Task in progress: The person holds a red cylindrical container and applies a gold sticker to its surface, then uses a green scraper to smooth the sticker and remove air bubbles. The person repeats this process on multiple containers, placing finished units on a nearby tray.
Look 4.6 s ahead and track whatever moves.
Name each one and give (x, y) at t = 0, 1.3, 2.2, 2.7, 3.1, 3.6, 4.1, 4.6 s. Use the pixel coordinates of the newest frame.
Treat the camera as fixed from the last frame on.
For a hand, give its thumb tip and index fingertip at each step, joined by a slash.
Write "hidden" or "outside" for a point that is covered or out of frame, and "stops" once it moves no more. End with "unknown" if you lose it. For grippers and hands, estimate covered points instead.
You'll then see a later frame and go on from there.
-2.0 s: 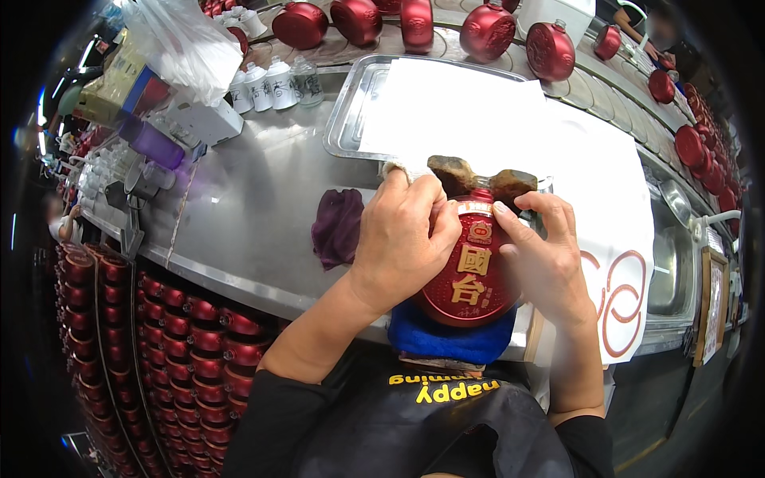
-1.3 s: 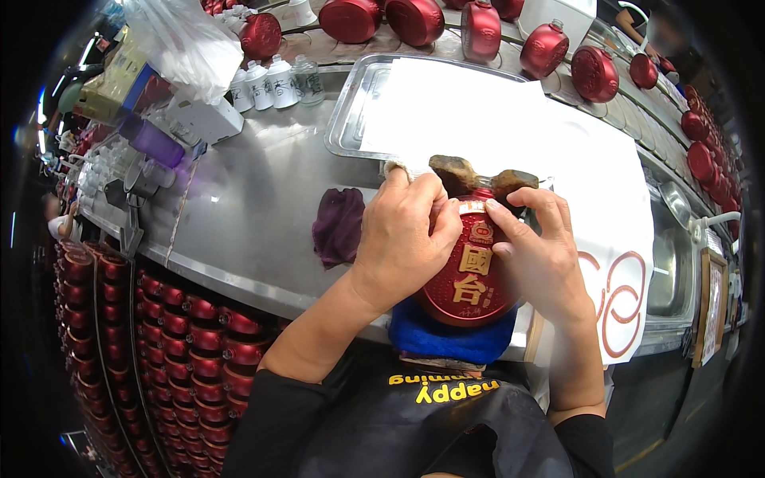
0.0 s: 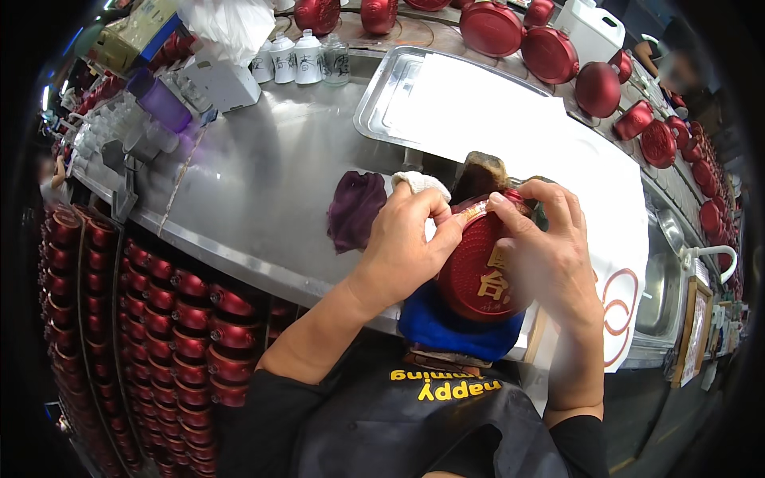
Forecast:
left hand: (459, 221)/(442, 223) (451, 274)/(441, 275) (451, 275)/(429, 269) (463, 284)/(462, 227) (461, 270)/(462, 214) (451, 258)/(450, 206) stops

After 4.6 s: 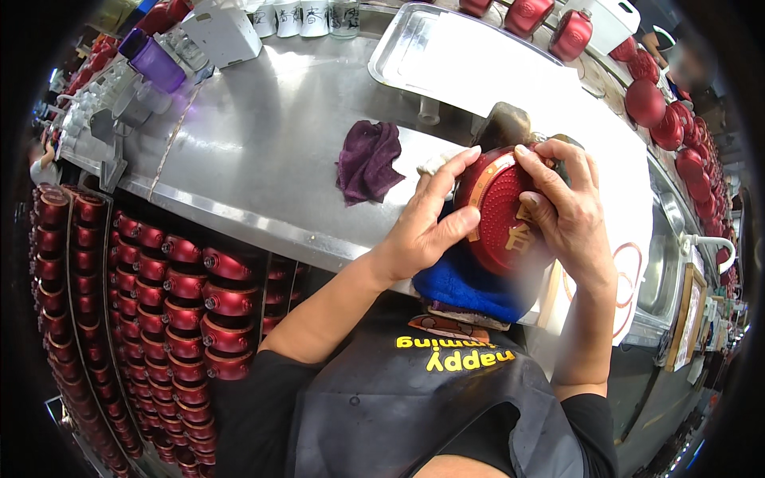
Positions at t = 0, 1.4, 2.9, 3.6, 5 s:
gold ring sticker: (504, 160) (532, 163) (551, 180) (555, 190) (558, 225)
left hand: (476, 215)/(471, 156) (503, 210)/(502, 154) (543, 222)/(552, 166) (546, 225)/(553, 173) (545, 245)/(565, 195)
right hand: (526, 194)/(521, 153) (550, 231)/(558, 193) (550, 235)/(556, 198) (544, 241)/(557, 204) (532, 287)/(541, 278)

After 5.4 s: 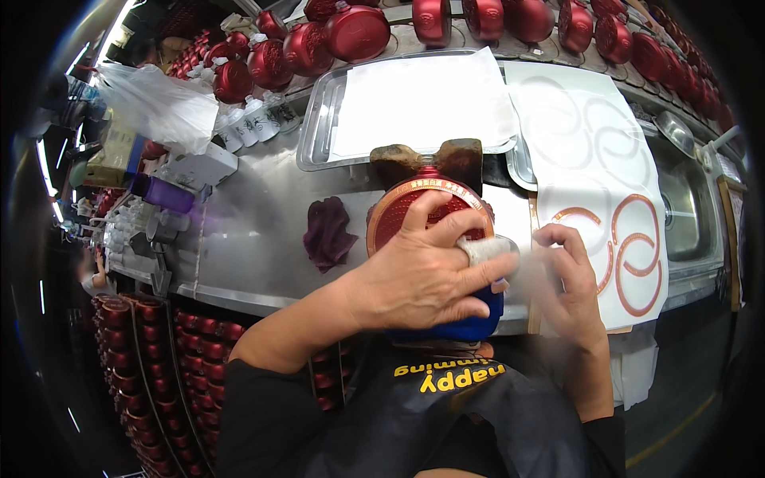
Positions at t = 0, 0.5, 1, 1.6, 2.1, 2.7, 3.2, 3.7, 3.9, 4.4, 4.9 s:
round red bottle with gold characters: (429, 229) (439, 243) (425, 228) (425, 233) (426, 232) (429, 228) (433, 230) (440, 225) (443, 224) (452, 221) (457, 220)
gold ring sticker: (430, 184) (481, 214) (431, 180) (428, 179) (428, 176) (427, 173) (430, 172) (433, 169) (436, 168) stops
left hand: (493, 309)/(513, 250) (468, 252)/(464, 191) (492, 286)/(480, 263) (468, 297)/(459, 292) (453, 298)/(452, 298) (439, 299)/(436, 294) (394, 283)/(380, 286) (408, 286)/(397, 282) (409, 285)/(398, 282) (431, 288)/(381, 254) (425, 281)/(381, 246)
right hand: (528, 280)/(522, 253) (501, 280)/(480, 244) (513, 270)/(504, 227) (503, 277)/(483, 244) (509, 282)/(482, 252) (500, 302)/(466, 278) (501, 302)/(461, 277) (491, 313)/(451, 288) (490, 314)/(448, 289) (492, 315)/(447, 291) (499, 312)/(460, 288)

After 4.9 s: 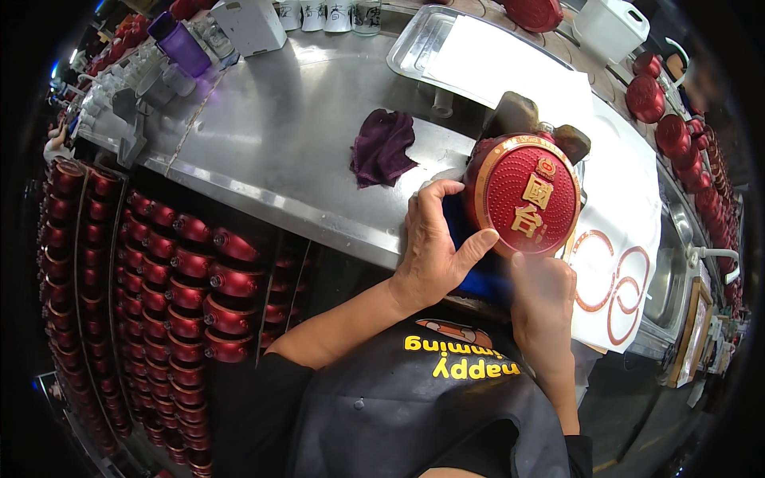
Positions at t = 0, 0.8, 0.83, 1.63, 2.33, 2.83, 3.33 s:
green scraper: hidden hidden hidden hidden (540, 275) (580, 190) (570, 250)
left hand: (494, 237)/(452, 184) (498, 243)/(452, 170) (500, 246)/(453, 171) (508, 285)/(483, 203) (490, 229)/(448, 166) (481, 228)/(449, 166) (495, 314)/(527, 267)
right hand: (532, 294)/(517, 258) (528, 298)/(511, 253) (528, 298)/(511, 253) (527, 299)/(511, 256) (549, 282)/(568, 252) (579, 182)/(580, 162) (564, 245)/(579, 232)

